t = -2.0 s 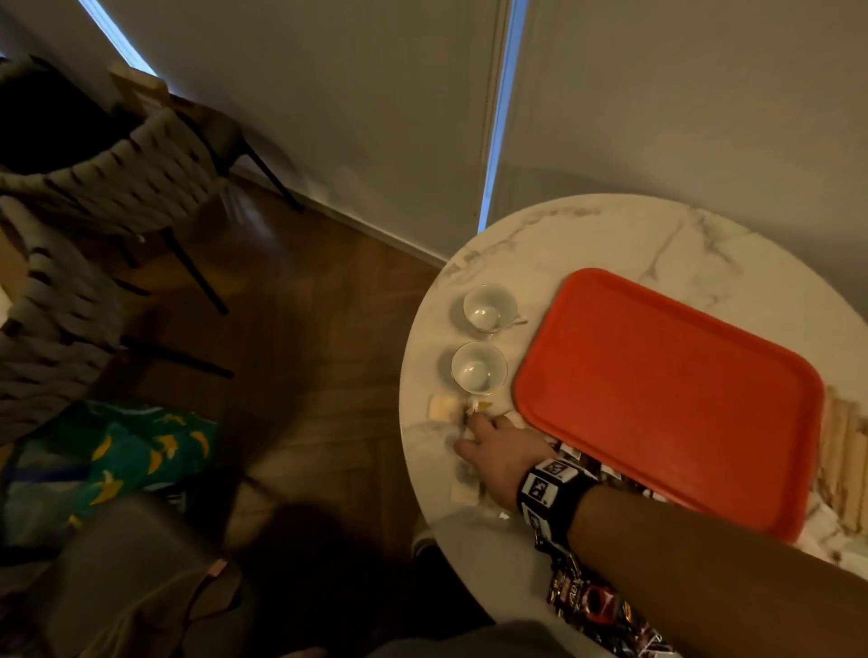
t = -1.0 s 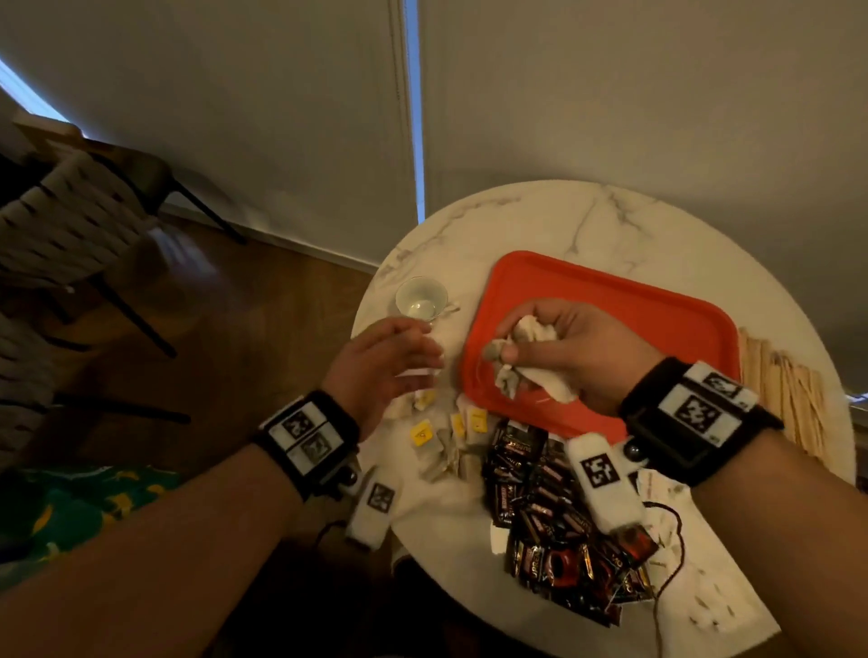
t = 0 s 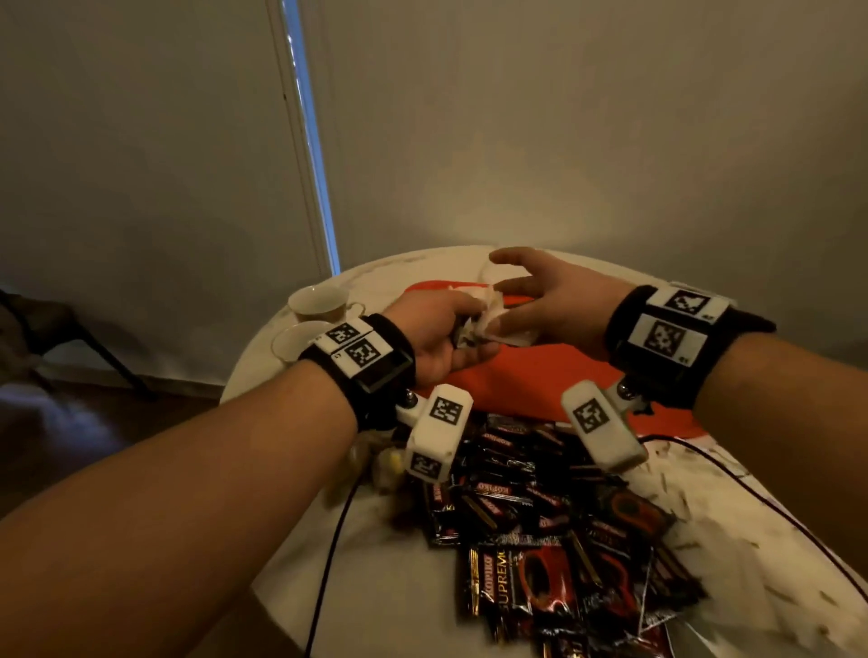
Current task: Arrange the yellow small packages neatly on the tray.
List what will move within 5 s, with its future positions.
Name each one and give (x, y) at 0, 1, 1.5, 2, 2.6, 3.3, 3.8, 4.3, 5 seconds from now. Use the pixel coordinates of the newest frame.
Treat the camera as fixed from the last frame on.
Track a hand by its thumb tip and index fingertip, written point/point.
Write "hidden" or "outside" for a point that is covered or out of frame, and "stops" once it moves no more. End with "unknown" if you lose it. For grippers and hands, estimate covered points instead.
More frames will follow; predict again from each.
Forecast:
bunch of tea bags: (480, 326) (445, 310) (406, 190) (377, 193) (380, 210) (407, 257) (396, 215) (366, 232) (356, 242)
white tea bag: hidden (503, 242) (443, 220) (434, 256) (425, 285) (423, 281) stops
white tea bag: hidden hidden hidden hidden hidden (449, 190) (432, 224) (427, 246) (428, 297)
left hand: (481, 306)/(490, 311) (456, 288)/(458, 291) (446, 221)/(425, 205) (398, 212)/(392, 210) (390, 213)/(394, 219) (430, 233)/(426, 238) (426, 228)/(421, 218) (383, 211)/(378, 214) (363, 225)/(366, 226)
right hand: (486, 331)/(484, 261) (512, 233)/(508, 231) (452, 222)/(448, 216) (448, 276)/(457, 261) (438, 292)/(439, 299) (458, 188)/(461, 190) (431, 198)/(428, 200) (433, 261)/(445, 248) (434, 291)/(444, 295)

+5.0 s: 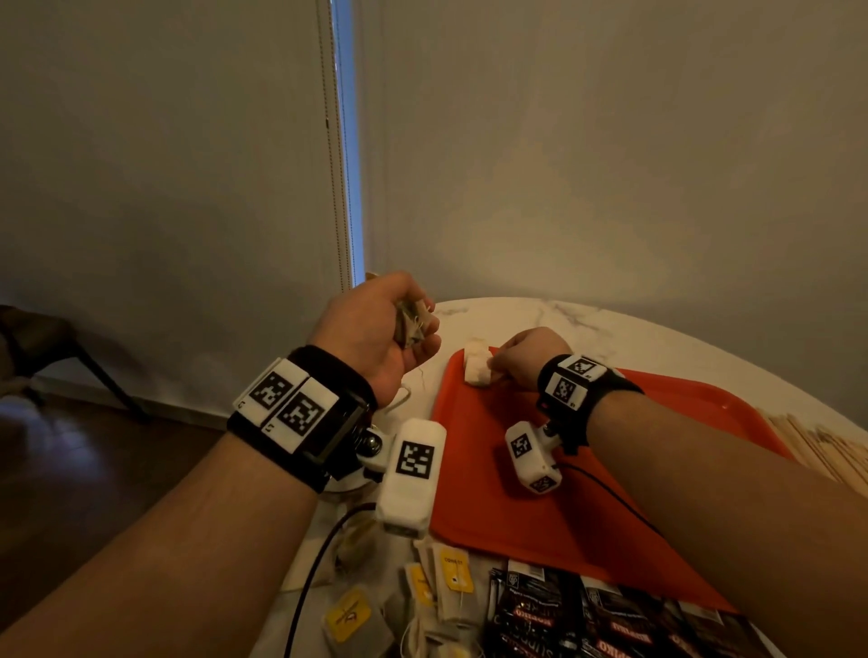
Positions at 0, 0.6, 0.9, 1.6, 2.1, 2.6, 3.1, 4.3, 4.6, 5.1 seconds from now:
bunch of tea bags: (411, 320) (456, 361) (463, 383) (438, 380) (425, 335) (432, 328) (417, 350) (448, 377) (461, 372) hidden
tea bag with yellow tag: hidden (472, 343) (489, 340) (502, 366) (493, 357) (485, 346) (485, 353) hidden hidden (476, 373)
tea bag with yellow tag: hidden hidden hidden hidden hidden hidden hidden (474, 370) (501, 345) (502, 347)
left hand: (421, 299)/(426, 301) (455, 363)/(479, 340) (464, 374)/(498, 345) (474, 350)/(484, 338) (471, 356)/(468, 343) (479, 345)/(475, 342) (442, 312)/(438, 318) (458, 351)/(487, 341) (465, 357)/(498, 349) (494, 334)/(486, 333)
right hand: (485, 363)/(496, 367) (478, 344)/(488, 345) (512, 347)/(517, 344) (534, 342)/(518, 354) (514, 335)/(506, 328) (490, 324)/(484, 297) (494, 370)/(506, 352) (471, 412)/(477, 370) (502, 354)/(502, 354) (507, 346)/(504, 347)

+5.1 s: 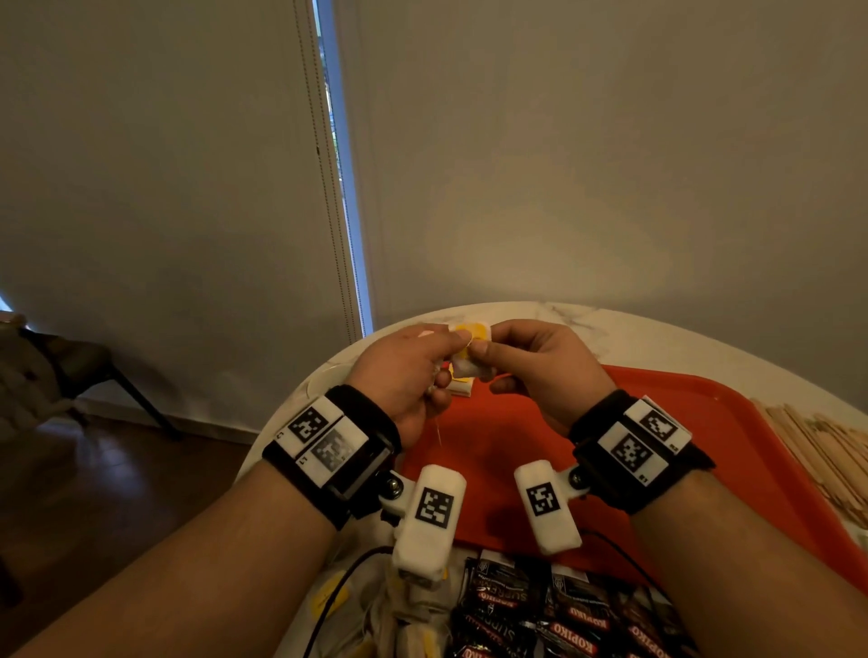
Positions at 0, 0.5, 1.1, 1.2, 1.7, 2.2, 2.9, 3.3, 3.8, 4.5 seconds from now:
bunch of tea bags: hidden hidden (376, 358) (376, 359) (403, 378) (440, 388) hidden hidden hidden hidden
tea bag with yellow tag: (469, 346) (470, 333) (456, 390) stops
white tea bag: hidden hidden hidden hidden hidden hidden (524, 317) (482, 347) (446, 315) (423, 321)
left hand: (463, 335)/(457, 334) (438, 325)/(437, 328) (398, 319)/(394, 325) (398, 319)/(394, 324) (406, 325)/(422, 353) (443, 347)/(448, 363) (372, 306)/(365, 318) (490, 317)/(482, 318) (433, 295)/(427, 298) (416, 309)/(415, 311)
right hand: (474, 345)/(472, 346) (481, 346)/(483, 341) (458, 388)/(474, 393) (459, 393)/(473, 396) (470, 349)/(472, 353) (443, 389)/(453, 382) (537, 295)/(523, 300) (493, 315)/(474, 323) (447, 384)/(444, 369) (457, 355)/(458, 352)

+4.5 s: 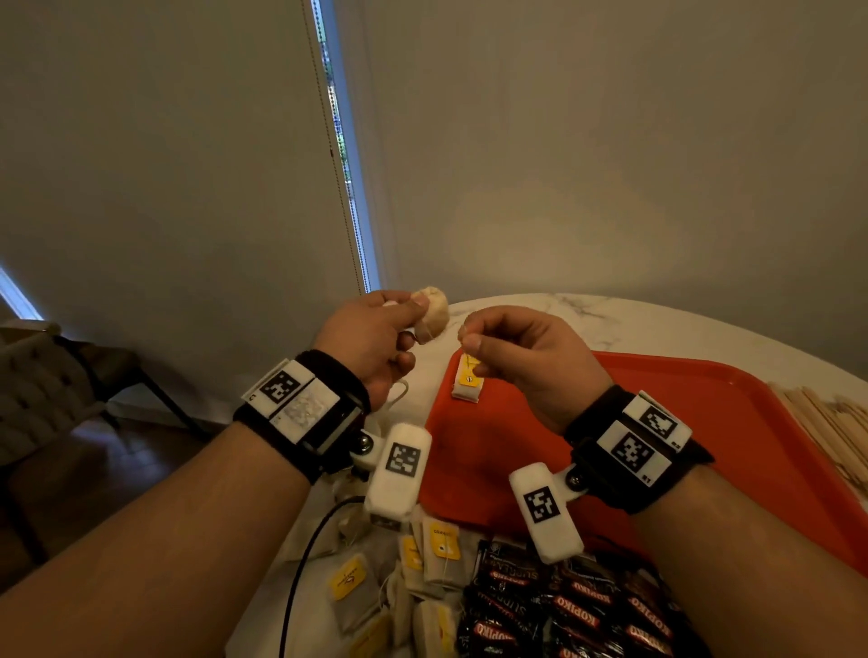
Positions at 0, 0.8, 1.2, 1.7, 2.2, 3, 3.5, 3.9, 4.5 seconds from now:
white tea bag: (430, 313) (461, 394) stops
white tea bag: hidden (386, 342) (377, 342) (382, 346) (431, 345) (465, 405) (457, 416) stops
left hand: (423, 302)/(423, 304) (403, 306)/(402, 320) (392, 308)/(393, 322) (373, 323)/(395, 325) (428, 352)/(432, 330) (414, 321)/(412, 331) (446, 335)/(434, 342) (455, 337)/(451, 347) (467, 329)/(459, 339)
right hand: (463, 344)/(464, 340) (473, 397)/(475, 391) (473, 386)/(479, 392) (488, 368)/(481, 375) (433, 331)/(437, 337) (476, 412)/(483, 402) (479, 404)/(480, 412) (482, 399)/(485, 398) (494, 384)/(489, 387)

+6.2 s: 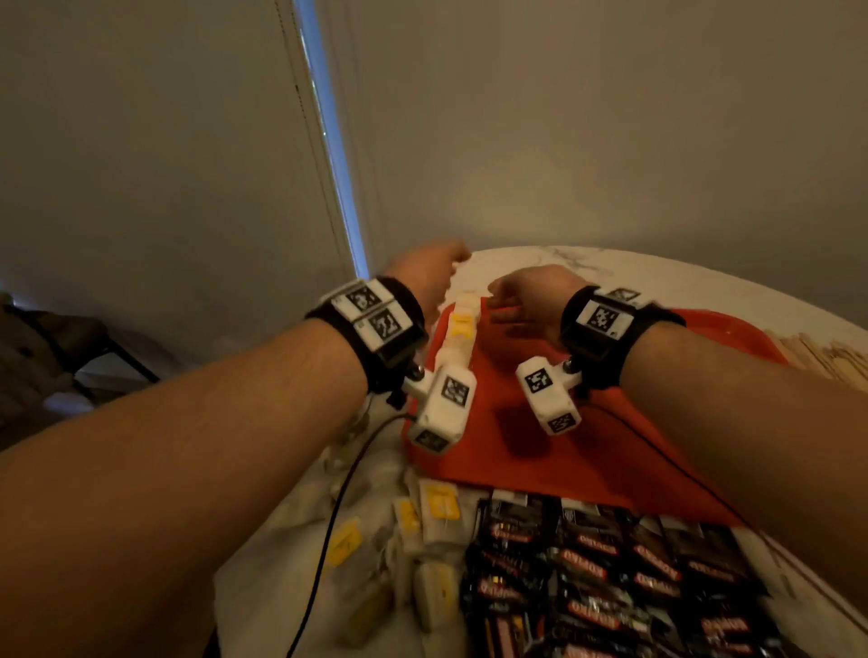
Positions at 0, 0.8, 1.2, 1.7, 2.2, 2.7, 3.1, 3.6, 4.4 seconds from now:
bunch of tea bags: hidden hidden hidden (340, 546) (329, 544) (274, 505) (298, 529) (238, 537) (313, 348)
white tea bag: hidden hidden hidden hidden hidden hidden hidden (331, 537) (431, 365)
left hand: (470, 257)/(474, 270) (263, 567)/(250, 544) (301, 535)/(293, 524) (342, 560)/(322, 522) (344, 571)/(333, 527) (279, 521)/(296, 494) (311, 501)/(350, 480) (234, 541)/(263, 509) (317, 351)/(320, 326)
right hand: (494, 294)/(486, 296) (409, 652)/(308, 579) (357, 576)/(329, 552) (362, 514)/(345, 468) (353, 521)/(345, 516) (390, 444)/(372, 433) (307, 502)/(308, 487) (373, 562)/(315, 537) (447, 390)/(434, 364)

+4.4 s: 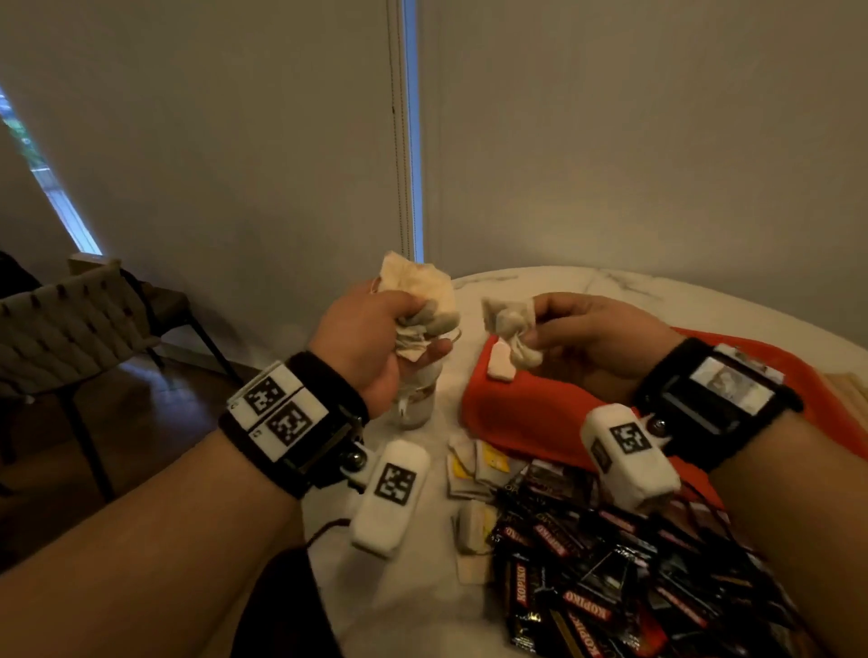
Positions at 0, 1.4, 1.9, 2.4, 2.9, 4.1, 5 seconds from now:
bunch of tea bags: (418, 304) (513, 289) (530, 287) (493, 268) (489, 265) (505, 292) (511, 284)
white tea bag: (511, 327) (593, 285) (586, 292) (540, 329) (508, 365) stops
tea bag with yellow tag: hidden hidden hidden hidden hidden (576, 273) (558, 298)
left hand: (420, 307)/(426, 288) (525, 288)/(523, 274) (570, 300)/(553, 284) (519, 279)/(511, 268) (511, 273)/(500, 260) (519, 285)/(519, 278) (549, 300)/(535, 284)
right hand: (522, 348)/(514, 327) (586, 288)/(575, 288) (578, 285)/(571, 288) (549, 349)/(553, 335) (522, 373)/(524, 370) (579, 284)/(593, 276) (567, 286)/(571, 286)

